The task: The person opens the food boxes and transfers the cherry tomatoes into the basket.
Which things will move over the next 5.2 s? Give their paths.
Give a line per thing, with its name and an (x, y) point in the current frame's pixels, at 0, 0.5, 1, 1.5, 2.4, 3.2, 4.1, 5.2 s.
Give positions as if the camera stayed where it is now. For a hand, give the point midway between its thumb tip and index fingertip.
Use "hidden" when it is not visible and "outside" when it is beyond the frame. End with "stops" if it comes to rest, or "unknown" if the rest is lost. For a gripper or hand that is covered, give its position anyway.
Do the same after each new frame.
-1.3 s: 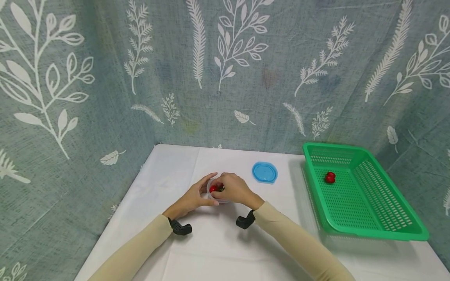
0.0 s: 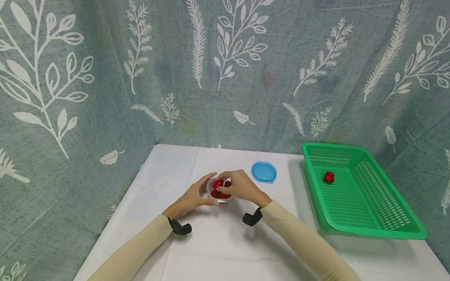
red cherry tomato: (218, 183) (225, 178) (239, 171) (257, 165) (291, 161) (313, 162) (328, 168) (327, 177)
right hand: (209, 185) (216, 179) (229, 173) (247, 166) (281, 163) (302, 162) (318, 168) (320, 172)

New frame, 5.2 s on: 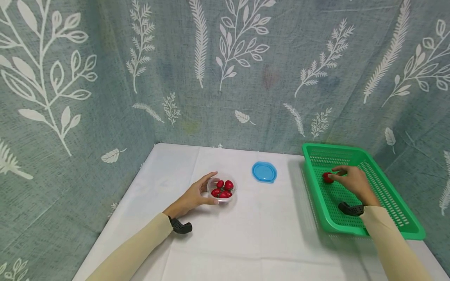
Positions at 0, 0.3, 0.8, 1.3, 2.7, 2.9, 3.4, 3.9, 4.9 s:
red cherry tomato: (328, 177) (324, 195) stops
right hand: (321, 172) (320, 170) (306, 164) (283, 164) (224, 183) (219, 186) (213, 193) (212, 196) (215, 197)

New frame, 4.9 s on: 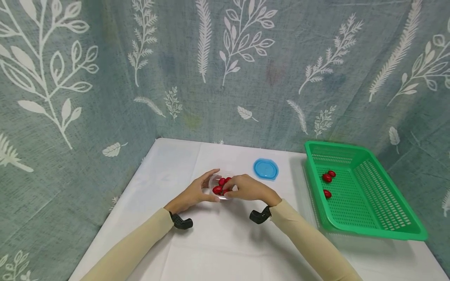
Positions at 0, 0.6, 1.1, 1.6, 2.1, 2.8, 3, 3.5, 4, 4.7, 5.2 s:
red cherry tomato: (224, 192) (224, 191) (224, 191) (224, 184) (237, 174) (257, 161) (263, 161) (280, 160) (299, 161) (312, 161) (323, 163)
right hand: (217, 194) (215, 194) (215, 194) (216, 185) (227, 176) (247, 163) (253, 162) (269, 162) (287, 162) (300, 162) (311, 163)

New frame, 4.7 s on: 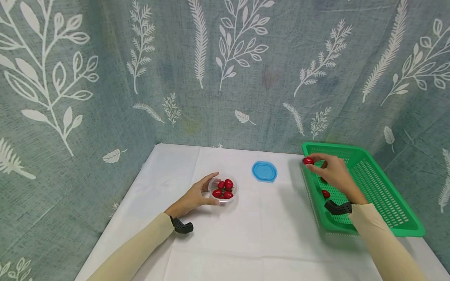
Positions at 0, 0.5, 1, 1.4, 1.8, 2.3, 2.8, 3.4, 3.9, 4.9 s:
red cherry tomato: (308, 161) (319, 162) (326, 166) (330, 168) (330, 169) (331, 170) (326, 194) stops
right hand: (297, 162) (308, 163) (315, 165) (318, 169) (320, 170) (321, 171) (323, 170) (308, 165) (287, 165) (246, 172)

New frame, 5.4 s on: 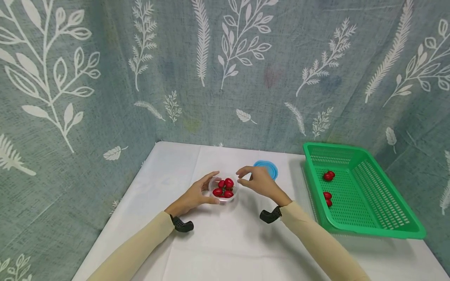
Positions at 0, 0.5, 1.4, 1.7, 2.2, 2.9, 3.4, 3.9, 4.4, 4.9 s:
red cherry tomato: (229, 183) (229, 183) (231, 187) (231, 189) (228, 193) (229, 190) (237, 179) (251, 169) (271, 161) (289, 160)
right hand: (229, 177) (220, 184) (218, 192) (218, 194) (219, 195) (220, 189) (228, 181) (240, 172) (260, 163) (277, 162)

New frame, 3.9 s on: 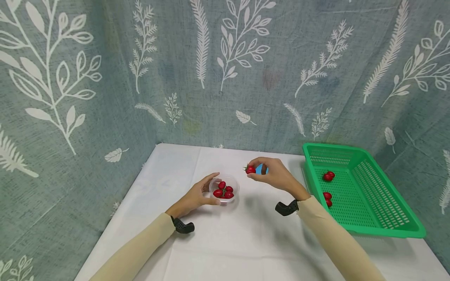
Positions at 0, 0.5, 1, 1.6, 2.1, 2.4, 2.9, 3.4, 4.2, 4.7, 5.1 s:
red cherry tomato: (250, 169) (271, 161) (289, 160) (311, 161) (324, 164) (329, 167) (334, 170) (335, 172) (326, 183) stops
right hand: (239, 172) (260, 164) (276, 162) (298, 163) (311, 164) (317, 166) (321, 170) (322, 171) (315, 166) (297, 162) (278, 163)

